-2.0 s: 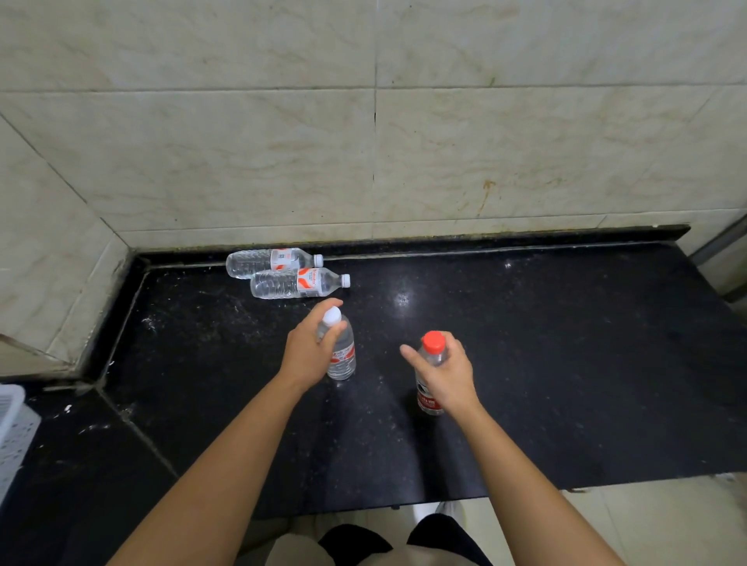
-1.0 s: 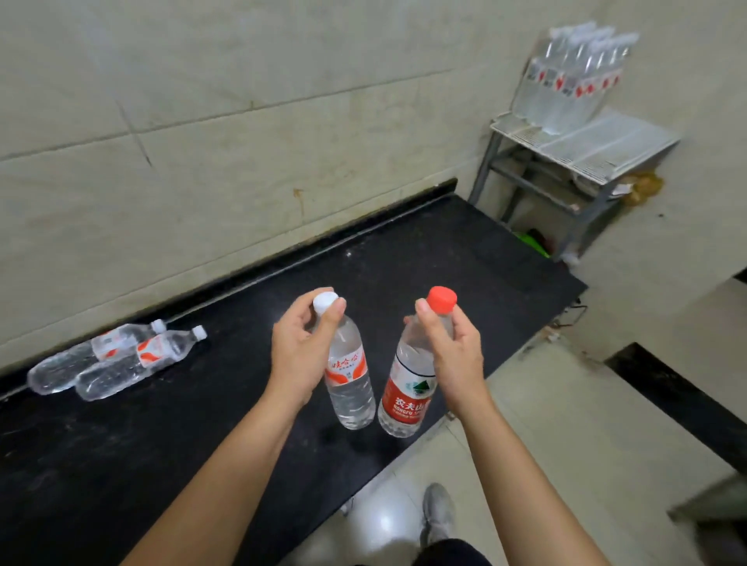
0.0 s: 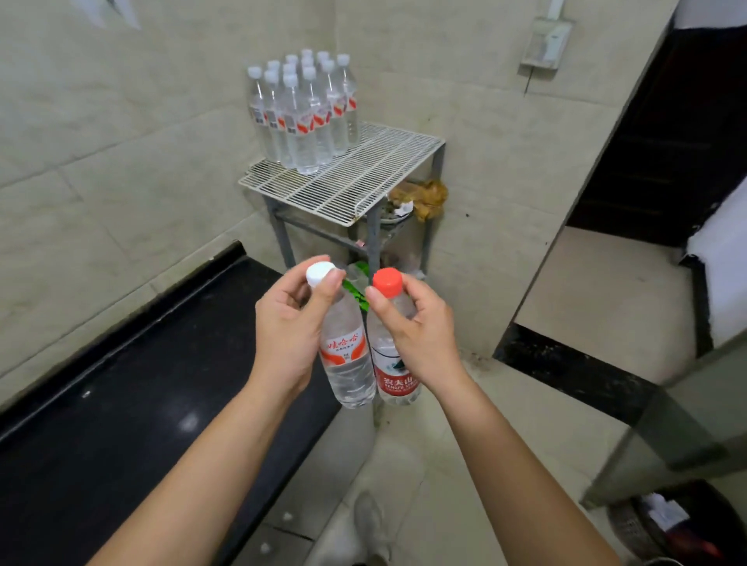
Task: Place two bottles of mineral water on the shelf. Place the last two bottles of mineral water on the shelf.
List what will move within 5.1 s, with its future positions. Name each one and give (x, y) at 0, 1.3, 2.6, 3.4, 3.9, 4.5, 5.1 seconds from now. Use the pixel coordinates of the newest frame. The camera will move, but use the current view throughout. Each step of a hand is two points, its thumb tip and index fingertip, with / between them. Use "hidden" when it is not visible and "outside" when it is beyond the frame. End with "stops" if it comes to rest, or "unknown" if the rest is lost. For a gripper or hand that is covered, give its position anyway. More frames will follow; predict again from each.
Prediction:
white-capped water bottle: (343, 344) (337, 102) (318, 131) stops
red-capped water bottle: (393, 342) (348, 118) (327, 138) (336, 127) stops
left hand: (337, 277)/(332, 260) (325, 77)/(323, 70) (340, 152)/(316, 156) (299, 230)/(261, 242) (172, 554)/outside outside outside
right hand: (368, 287)/(372, 284) (337, 83)/(334, 89) (344, 158)/(339, 146) (301, 196)/(279, 181) (170, 444)/(115, 414) outside outside

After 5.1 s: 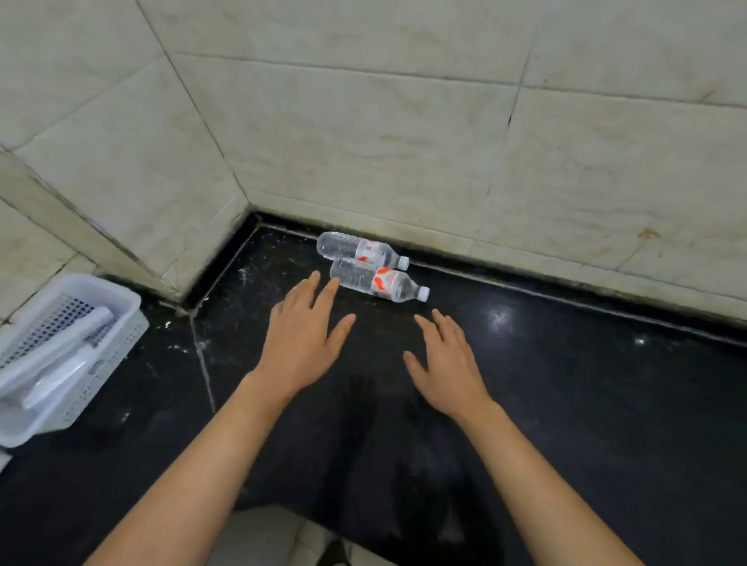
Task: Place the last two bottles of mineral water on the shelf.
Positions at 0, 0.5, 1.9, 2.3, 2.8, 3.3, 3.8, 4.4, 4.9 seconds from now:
white-capped water bottle: (361, 250) (359, 248) (376, 353) (378, 354) (367, 371) (485, 443) outside hidden hidden
white-capped water bottle: (377, 281) (380, 280) (413, 415) (432, 437) (437, 459) outside hidden hidden hidden
left hand: (347, 318)/(329, 283) (367, 256)/(368, 239) (384, 367)/(382, 330) (385, 368)/(383, 331) (381, 386)/(382, 358) (530, 487)/(520, 427) unknown
right hand: (407, 350)/(421, 312) (381, 303)/(397, 271) (389, 395)/(446, 374) (420, 428)/(464, 423) (426, 441)/(467, 449) (589, 564)/outside unknown

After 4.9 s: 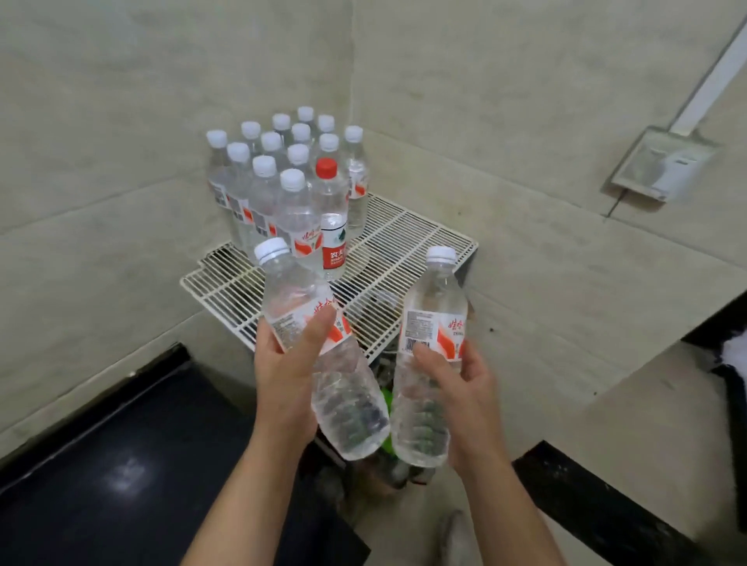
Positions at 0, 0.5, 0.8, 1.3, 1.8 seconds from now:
white-capped water bottle: (323, 354) (387, 229) (399, 224) (414, 222) (377, 191)
white-capped water bottle: (428, 359) (431, 214) (423, 216) (442, 206) (436, 193)
left hand: (331, 316)/(309, 293) (406, 226)/(371, 211) (417, 226)/(379, 203) (408, 193)/(392, 172) (370, 160)/(354, 146)
right hand: (410, 350)/(424, 332) (418, 228)/(433, 197) (413, 235)/(425, 198) (430, 174)/(406, 155) (421, 151)/(414, 158)

